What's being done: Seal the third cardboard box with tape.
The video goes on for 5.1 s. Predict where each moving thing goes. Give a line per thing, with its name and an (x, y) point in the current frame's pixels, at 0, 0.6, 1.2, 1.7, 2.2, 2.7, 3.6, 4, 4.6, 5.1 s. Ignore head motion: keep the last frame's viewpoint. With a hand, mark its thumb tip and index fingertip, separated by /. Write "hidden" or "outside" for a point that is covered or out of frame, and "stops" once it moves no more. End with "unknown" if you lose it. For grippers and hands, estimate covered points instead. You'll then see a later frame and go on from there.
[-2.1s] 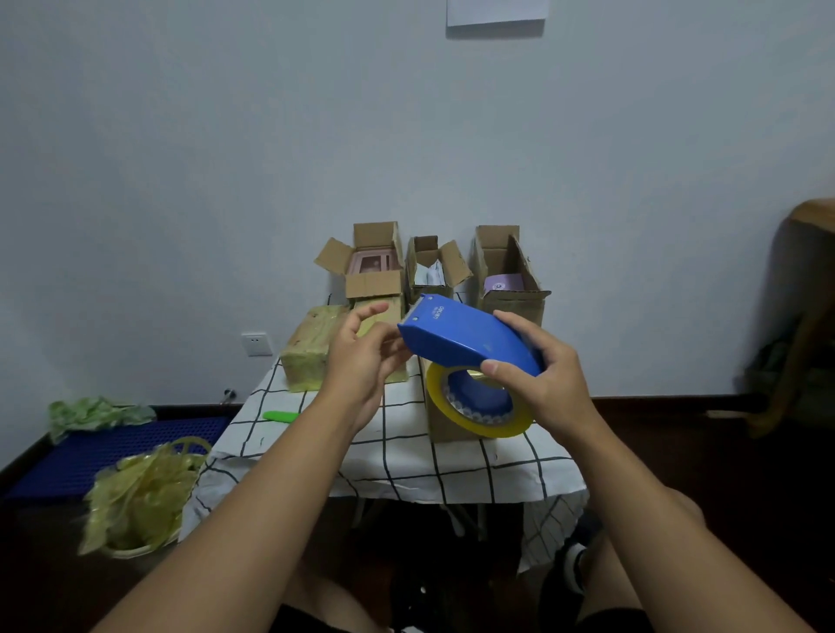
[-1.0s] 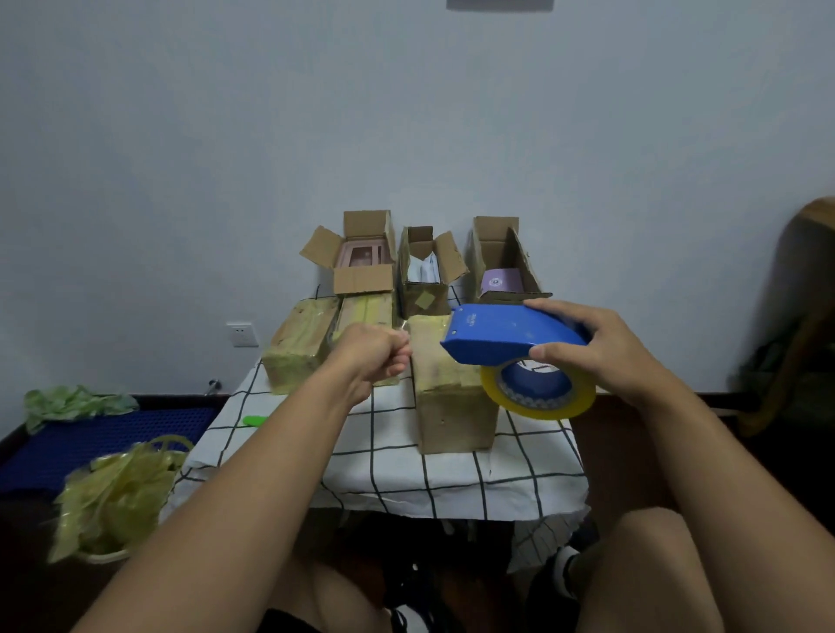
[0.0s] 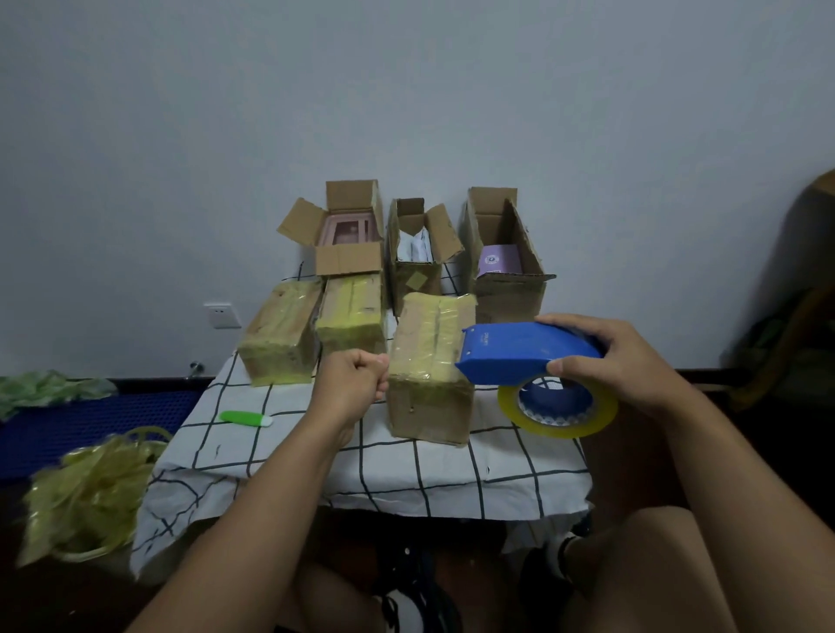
blue tape dispenser with yellow tape roll: (540, 371) (540, 378) (537, 389) (536, 392) (534, 394) (536, 397) (563, 381) (561, 367) (574, 389) (577, 368)
left hand: (381, 356)/(388, 370) (380, 361)/(379, 358) (385, 364)/(391, 352) (389, 397)/(398, 374) (412, 411)/(403, 378) (436, 408)/(447, 375) (451, 398)/(467, 368) (452, 403)/(467, 371) (451, 408)/(467, 370) (446, 416)/(462, 374)
right hand: (554, 365)/(532, 321) (548, 372)/(533, 325) (547, 383)/(532, 340) (549, 388)/(533, 344) (549, 391)/(535, 346) (552, 394)/(537, 348) (537, 361)/(522, 347) (518, 353)/(509, 333) (549, 387)/(532, 348) (553, 376)/(549, 333)

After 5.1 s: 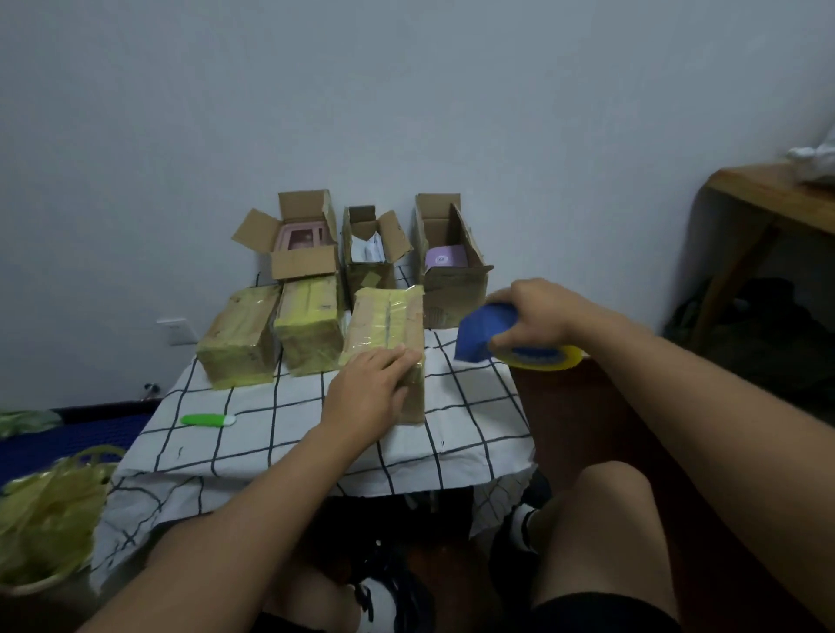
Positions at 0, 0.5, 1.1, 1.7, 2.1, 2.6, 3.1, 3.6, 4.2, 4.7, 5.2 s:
blue tape dispenser with yellow tape roll: (509, 338) (468, 339) (459, 350) stops
left hand: (400, 393)/(412, 353) (421, 345)/(408, 364) (408, 347)/(416, 346) (417, 363)/(413, 354) (423, 367)/(413, 359) (423, 363)/(414, 363) (414, 364)/(413, 351) (415, 354)/(404, 363) (400, 358)/(397, 358) (390, 366)/(390, 356) (389, 367)/(390, 355)
right hand: (489, 346)/(485, 312) (459, 330)/(488, 312) (454, 357)/(489, 332) stops

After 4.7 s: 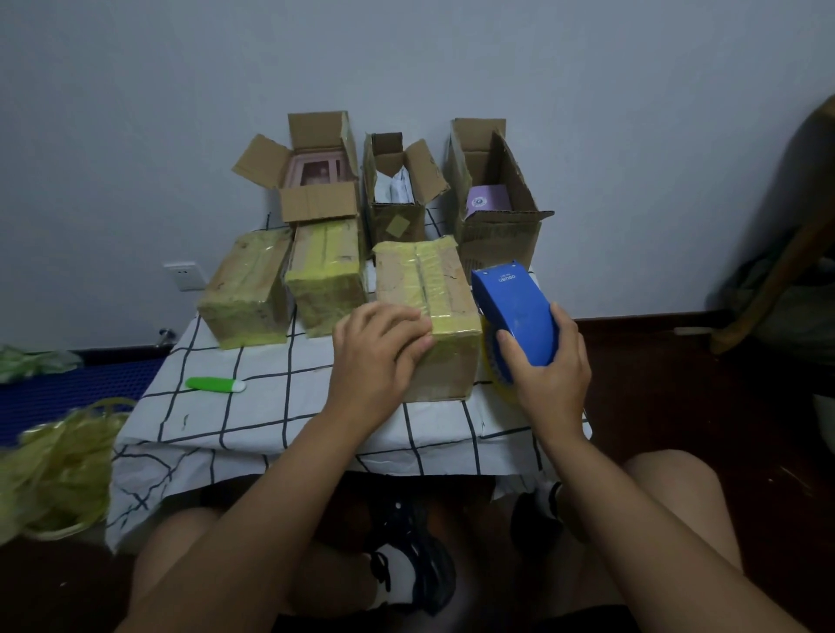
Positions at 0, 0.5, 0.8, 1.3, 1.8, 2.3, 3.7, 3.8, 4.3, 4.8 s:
blue tape dispenser with yellow tape roll: (514, 320) (514, 322) (514, 323) (515, 307) (472, 239) (478, 241) (473, 242) (477, 240) (476, 239) (561, 203)
left hand: (426, 338)/(425, 324) (426, 339)/(425, 323) (433, 343)/(425, 329) (397, 340)/(390, 320) (393, 346)/(371, 320) (390, 345)/(371, 327) (372, 353)/(377, 323) (385, 345)/(391, 318) (425, 338)/(422, 324) (463, 350)/(421, 311)
right hand: (505, 336)/(550, 304) (503, 336)/(550, 305) (503, 335)/(548, 304) (507, 305)/(547, 279) (470, 231)/(516, 194) (479, 233)/(523, 198) (477, 233)/(517, 201) (480, 234)/(518, 201) (479, 234)/(521, 199) (569, 190)/(614, 169)

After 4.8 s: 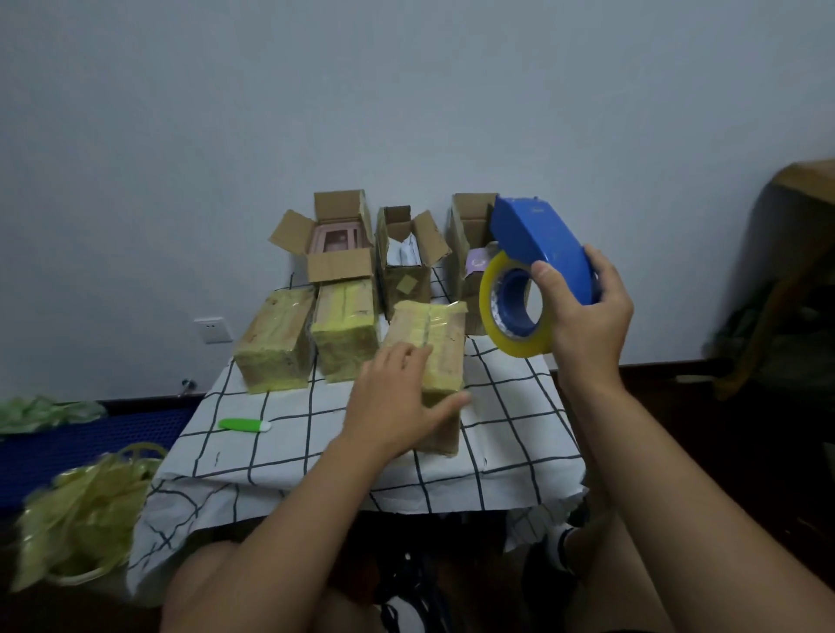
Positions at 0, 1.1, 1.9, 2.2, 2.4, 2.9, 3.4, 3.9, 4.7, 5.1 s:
blue tape dispenser with yellow tape roll: (535, 270) (569, 271) (502, 303) (509, 324) (506, 343) (496, 359) (497, 384) (547, 383) (522, 357) (518, 355)
taped cardboard box: (424, 373) (456, 370) (440, 364) stops
left hand: (464, 389)/(428, 356) (434, 395)/(446, 359) (408, 396)/(418, 365) (401, 344)/(410, 341) (424, 311)/(456, 354) (413, 342)/(417, 350) (395, 367)/(403, 374) (401, 365)/(401, 373) (396, 359)/(396, 368) (395, 362)/(394, 369)
right hand: (539, 261)/(575, 244) (575, 265)/(615, 237) (516, 293)/(539, 264) (530, 311)/(540, 278) (538, 328)/(527, 290) (523, 353)/(512, 300) (506, 384)/(495, 322) (556, 385)/(530, 326) (512, 353)/(493, 307) (507, 348)/(486, 307)

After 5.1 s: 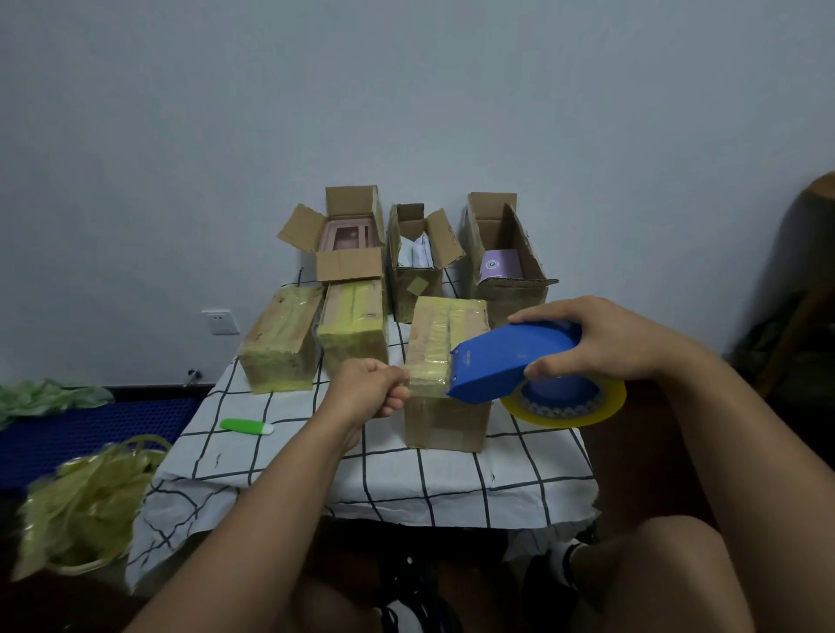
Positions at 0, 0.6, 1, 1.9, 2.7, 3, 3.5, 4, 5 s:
blue tape dispenser with yellow tape roll: (535, 373) (534, 373) (534, 375) (592, 393) (597, 400) (595, 399) (604, 402) (577, 388) (529, 369)
left hand: (404, 372)/(403, 380) (407, 369)/(392, 377) (434, 403)/(440, 372) (444, 410)/(463, 371) (470, 410)/(482, 375) (471, 410)/(479, 375) (470, 409)/(480, 375) (474, 414)/(489, 374) (484, 424)/(491, 376)
right hand: (524, 366)/(503, 320) (523, 368)/(506, 322) (525, 368)/(507, 323) (586, 386)/(568, 341) (599, 392)/(581, 344) (598, 390)/(579, 344) (608, 396)/(586, 349) (549, 371)/(540, 359) (520, 374)/(563, 351)

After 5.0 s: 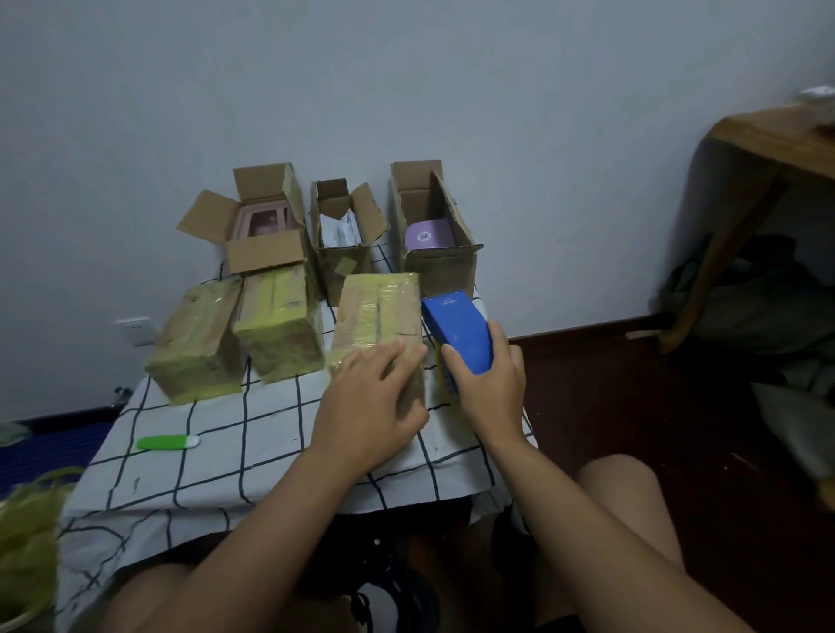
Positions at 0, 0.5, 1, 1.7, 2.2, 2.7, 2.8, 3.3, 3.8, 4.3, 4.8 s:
left hand: (415, 401)/(419, 351) (404, 360)/(411, 343) (408, 358)/(412, 347) (407, 368)/(402, 350) (424, 364)/(399, 352) (429, 366)/(398, 358) (426, 368)/(399, 357) (425, 367)/(404, 359) (419, 369)/(407, 356) (428, 365)/(429, 350) (391, 362)/(395, 343)
right hand: (449, 345)/(491, 316) (451, 352)/(494, 323) (451, 352)/(494, 322) (451, 356)/(495, 324) (451, 357)/(494, 325) (452, 360)/(496, 326) (452, 360)/(496, 325) (452, 359)/(496, 326) (451, 361)/(494, 327) (453, 362)/(496, 326) (464, 335)/(501, 309)

